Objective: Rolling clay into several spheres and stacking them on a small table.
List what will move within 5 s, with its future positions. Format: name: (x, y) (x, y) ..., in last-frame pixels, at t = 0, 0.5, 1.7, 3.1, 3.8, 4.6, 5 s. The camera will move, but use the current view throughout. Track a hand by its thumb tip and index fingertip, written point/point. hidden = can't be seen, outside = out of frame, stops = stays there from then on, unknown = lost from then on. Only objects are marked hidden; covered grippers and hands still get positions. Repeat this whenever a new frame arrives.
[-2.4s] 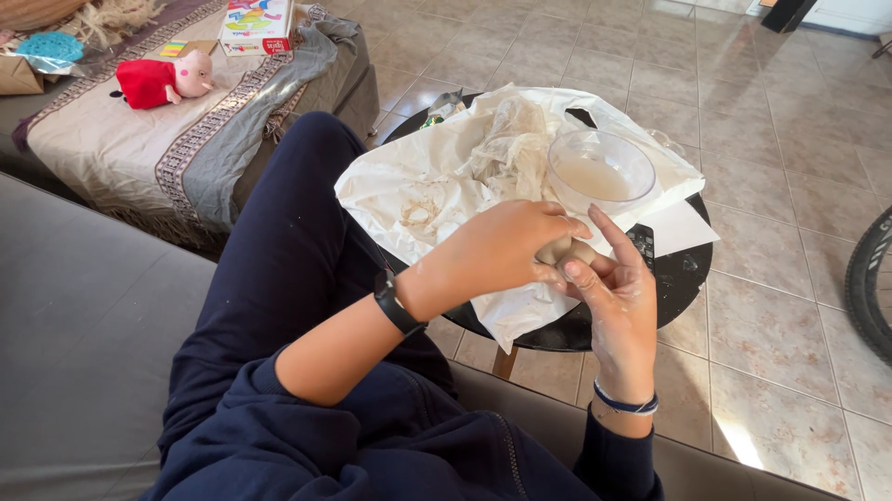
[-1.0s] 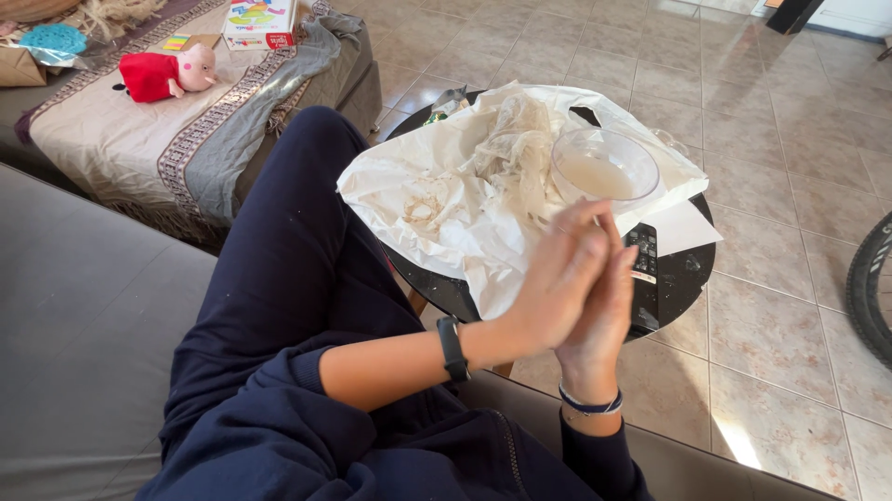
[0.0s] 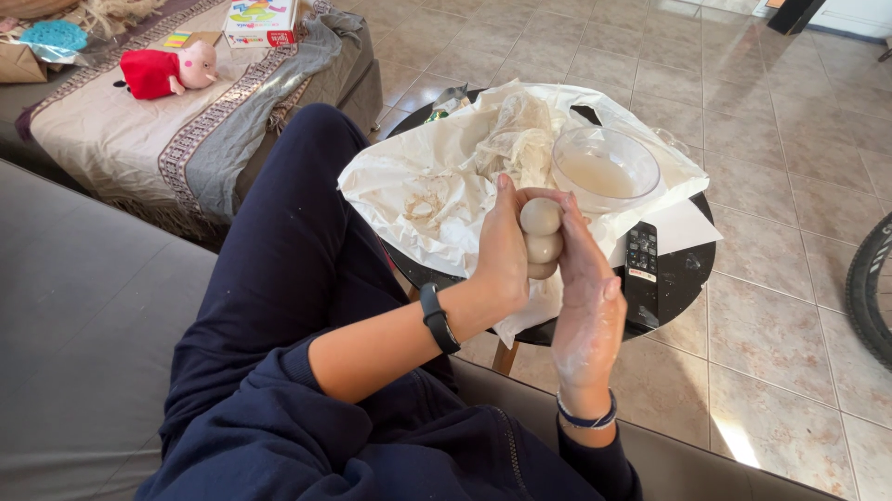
stack of three gray clay balls: (542, 241) (539, 246) (547, 227) (595, 244) (571, 250) (574, 234) (571, 249)
left hand: (500, 179)/(555, 201) (546, 180)/(559, 188) (591, 248)/(583, 166) (576, 245)/(593, 210) (578, 224)/(586, 198) (559, 238)/(576, 212) (558, 258)/(583, 229)
right hand: (617, 279)/(574, 210) (627, 264)/(615, 232) (563, 251)/(538, 224) (583, 281)/(645, 203) (561, 268)/(589, 237) (574, 268)/(594, 223) (599, 253)/(581, 233)

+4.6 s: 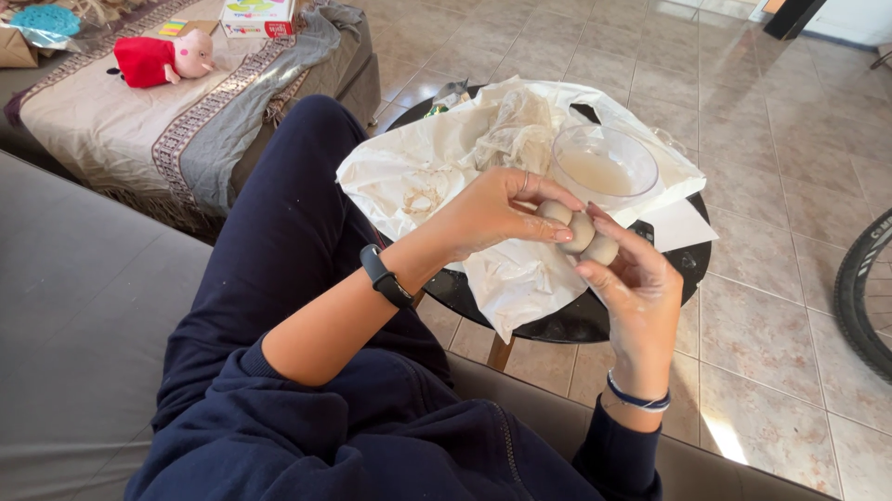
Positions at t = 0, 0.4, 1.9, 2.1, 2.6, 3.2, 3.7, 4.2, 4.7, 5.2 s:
stack of three gray clay balls: (577, 231) (573, 247) (584, 254) (595, 239) (584, 233) (594, 259) (591, 216) (590, 240) (582, 222) (592, 234)
left hand: (562, 234)/(579, 210) (561, 254)/(586, 227) (562, 273)/(595, 244) (570, 255)/(596, 219) (573, 226)/(589, 192) (570, 271)/(619, 240) (580, 224)/(594, 183) (570, 255)/(613, 212) (564, 237)/(582, 190) (573, 235)/(584, 203)
right hand: (576, 265)/(597, 221) (601, 251)/(582, 231) (620, 254)/(588, 227) (610, 254)/(610, 221) (572, 256)/(607, 224) (645, 241)/(591, 246) (580, 251)/(617, 212) (633, 242)/(617, 224) (587, 258)/(610, 209) (581, 257)/(614, 235)

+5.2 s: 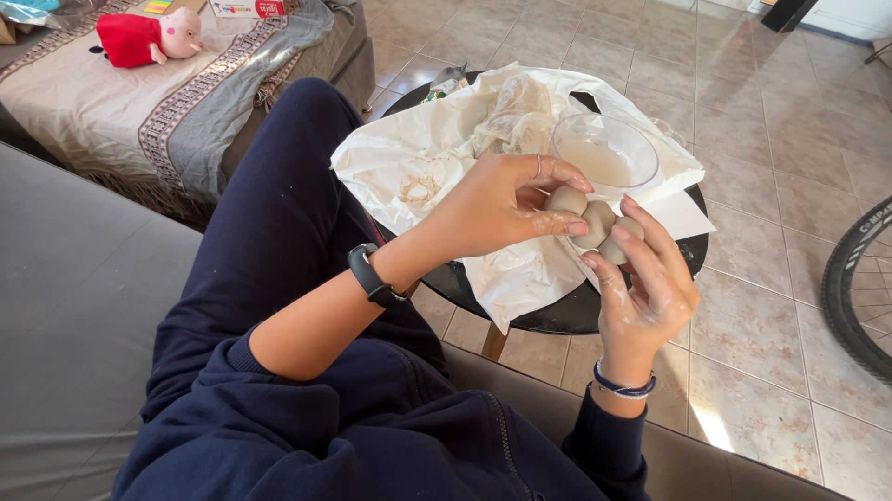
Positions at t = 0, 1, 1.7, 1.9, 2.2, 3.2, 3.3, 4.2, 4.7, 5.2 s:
stack of three gray clay balls: (594, 224) (587, 220) (588, 234) (590, 242) (584, 211) (588, 244) (585, 242) (578, 242) (579, 242) (553, 243)
left hand: (575, 225)/(586, 193) (575, 238)/(588, 192) (563, 255)/(601, 205) (569, 262)/(607, 218) (569, 231)/(581, 193) (590, 264)/(575, 216) (591, 255)/(571, 219) (593, 245)/(572, 211) (591, 235)/(571, 204) (578, 225)/(547, 201)
right hand: (581, 248)/(615, 225) (621, 239)/(617, 202) (616, 240)/(599, 225) (642, 234)/(588, 252) (619, 240)/(612, 195) (652, 242)/(591, 229) (634, 249)/(591, 229) (600, 252)/(601, 230) (625, 274)/(621, 230) (539, 275)/(566, 220)

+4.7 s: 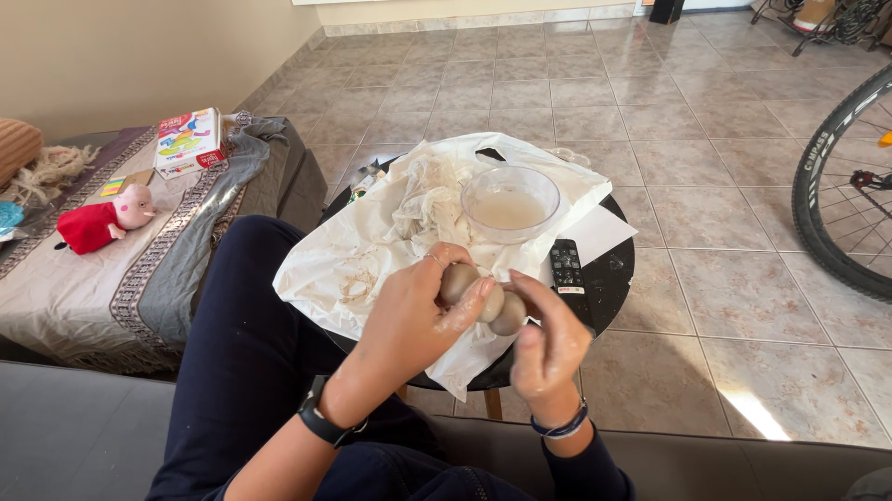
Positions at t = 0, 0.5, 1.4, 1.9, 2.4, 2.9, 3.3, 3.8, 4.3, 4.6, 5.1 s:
stack of three gray clay balls: (484, 298) (463, 306) (481, 317) (495, 316) (464, 323) (520, 286) (490, 294) (512, 284) (478, 269) (468, 276) (491, 307)
left hand: (490, 289)/(468, 264) (471, 285)/(444, 269) (468, 272)/(459, 291) (488, 305)/(480, 294) (445, 306)/(428, 313) (437, 265)/(435, 232) (481, 302)/(491, 254) (495, 314)/(486, 223) (493, 337)/(468, 204) (486, 323)/(465, 220) (495, 336)/(477, 250)
right hand: (530, 317)/(522, 272) (461, 340)/(474, 278) (532, 332)/(514, 269) (519, 283)/(495, 297) (486, 289)/(451, 301) (535, 277)/(503, 286) (515, 279)/(492, 300) (529, 276)/(492, 274) (519, 274)/(476, 255) (514, 284)/(478, 247) (549, 277)/(488, 258)

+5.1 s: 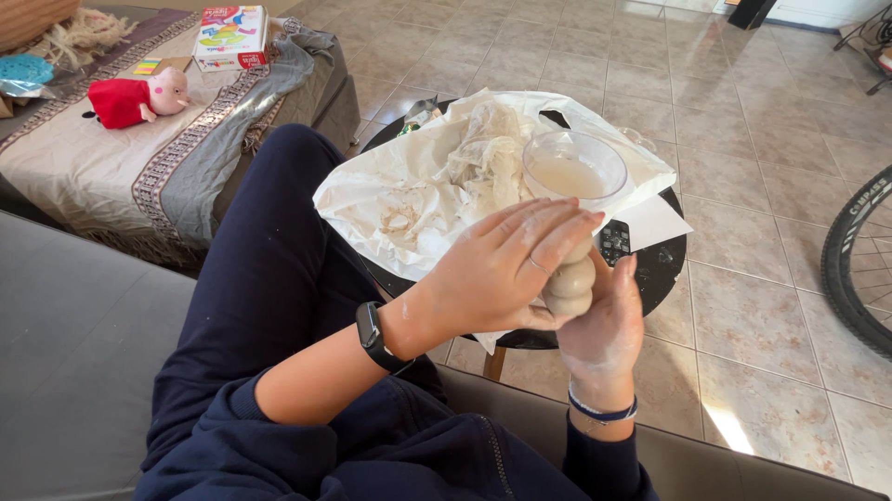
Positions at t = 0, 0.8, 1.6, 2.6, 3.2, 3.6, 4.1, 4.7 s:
stack of three gray clay balls: (570, 277) (581, 291) (575, 297) (595, 286) (606, 283) (592, 327) (603, 334) (513, 281)
left hand: (571, 306)/(593, 215) (572, 328)/(625, 229) (569, 314)/(596, 251) (574, 327)/(590, 189) (607, 343)/(631, 234) (596, 301)/(602, 227) (616, 343)/(621, 320) (486, 202)/(561, 201)
right hand: (634, 260)/(564, 228) (635, 248)/(592, 221) (623, 250)/(586, 238) (649, 243)/(593, 267) (654, 263)/(620, 214) (645, 342)/(636, 257) (635, 330)/(707, 328) (589, 311)/(595, 229)

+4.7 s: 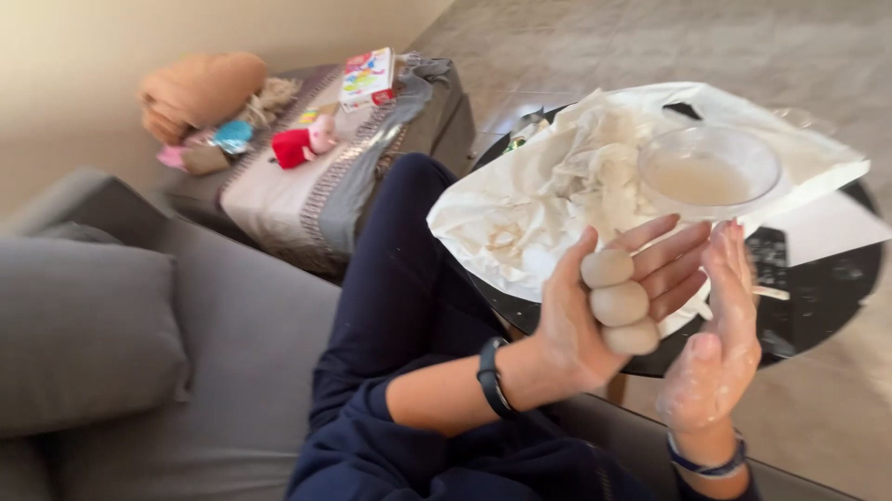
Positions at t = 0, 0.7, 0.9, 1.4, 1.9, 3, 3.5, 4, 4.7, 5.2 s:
stack of three gray clay balls: (619, 302) (559, 265) (544, 252) (648, 263) (699, 273) (680, 275) (675, 274) (673, 279) (661, 288) (666, 286)
left hand: (587, 222)/(672, 217) (531, 216)/(577, 210) (512, 204)/(560, 204) (665, 252)/(665, 211) (716, 299)/(719, 234) (659, 294)/(673, 258) (655, 274)/(671, 248) (671, 300)/(678, 259) (671, 332)/(677, 272) (663, 317)/(680, 262)
right hand: (710, 337)/(714, 248) (626, 334)/(609, 295) (687, 343)/(646, 309) (687, 294)/(646, 248) (756, 288)/(724, 247) (691, 303)/(710, 275) (679, 305)/(692, 292) (687, 312)/(702, 295) (694, 289)/(694, 259) (697, 279)/(683, 259)

